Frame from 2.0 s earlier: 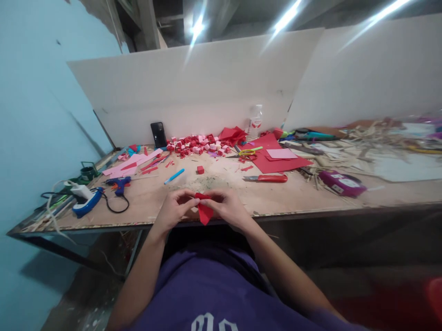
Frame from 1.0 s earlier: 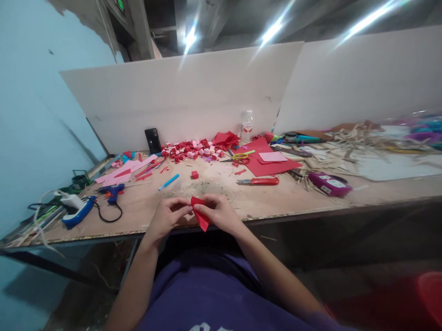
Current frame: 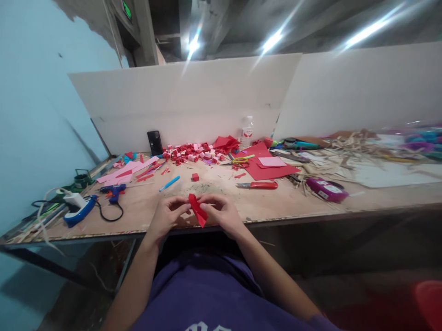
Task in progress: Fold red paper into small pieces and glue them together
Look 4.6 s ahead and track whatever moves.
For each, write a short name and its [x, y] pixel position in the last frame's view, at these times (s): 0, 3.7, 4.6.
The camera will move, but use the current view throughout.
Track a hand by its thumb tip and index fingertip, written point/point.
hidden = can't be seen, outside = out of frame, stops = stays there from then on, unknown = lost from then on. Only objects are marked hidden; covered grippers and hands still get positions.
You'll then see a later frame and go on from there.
right hand: [199, 205]/[198, 204] [198, 202]/[195, 192] [196, 205]/[191, 199]

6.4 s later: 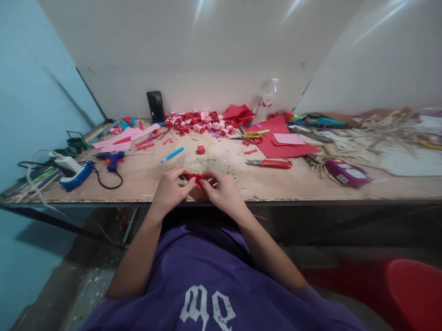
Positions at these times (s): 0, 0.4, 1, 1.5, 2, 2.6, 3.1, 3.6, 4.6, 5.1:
folded red paper piece: [197, 180] [199, 181] [200, 181] [199, 181] [198, 180] [201, 186] [202, 187] [201, 191] stops

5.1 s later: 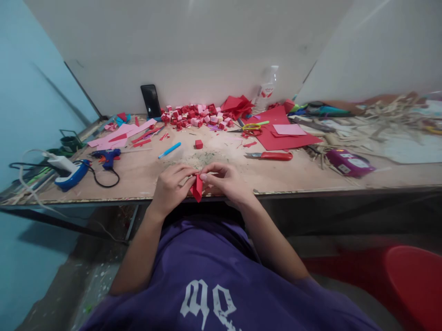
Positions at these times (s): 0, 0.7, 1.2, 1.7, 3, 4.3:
folded red paper piece: [198, 187] [188, 178] [194, 175] [200, 170] [198, 172] [201, 175]
left hand: [196, 175]/[199, 175] [188, 172]/[188, 176] [197, 175]/[197, 181] [196, 174]/[192, 173] [199, 173]/[194, 164] [203, 181]/[202, 175]

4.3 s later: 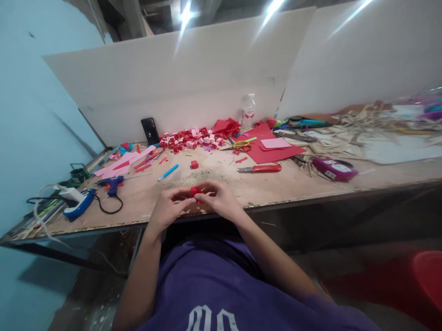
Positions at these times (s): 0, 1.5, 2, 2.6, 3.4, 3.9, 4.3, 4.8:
left hand: [198, 199]/[196, 194] [191, 193]/[191, 193] stops

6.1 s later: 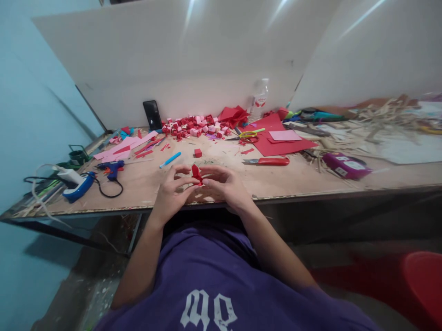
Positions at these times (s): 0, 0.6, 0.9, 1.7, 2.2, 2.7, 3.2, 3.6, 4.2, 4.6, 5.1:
folded red paper piece: [197, 175] [195, 172] [194, 173] [204, 186] [207, 189] [203, 184] [200, 180] [195, 177] [195, 182] [198, 185] [197, 186]
left hand: [198, 185]/[199, 183] [195, 182]/[199, 180] [195, 184]/[199, 181] [198, 187]/[200, 184] [200, 190]/[202, 187] [199, 187]/[198, 182] [198, 186]/[196, 186] [195, 183]/[193, 182] [195, 182]/[190, 175] [196, 184]/[195, 183] [197, 186]/[198, 185]
right hand: [201, 182]/[199, 170] [201, 181]/[199, 169] [197, 181]/[194, 184] [198, 190]/[196, 190] [203, 190]/[199, 190] [197, 184]/[205, 195] [196, 182]/[209, 200] [201, 183]/[201, 178] [200, 184]/[199, 187] [199, 185]/[203, 185] [198, 185]/[198, 184]

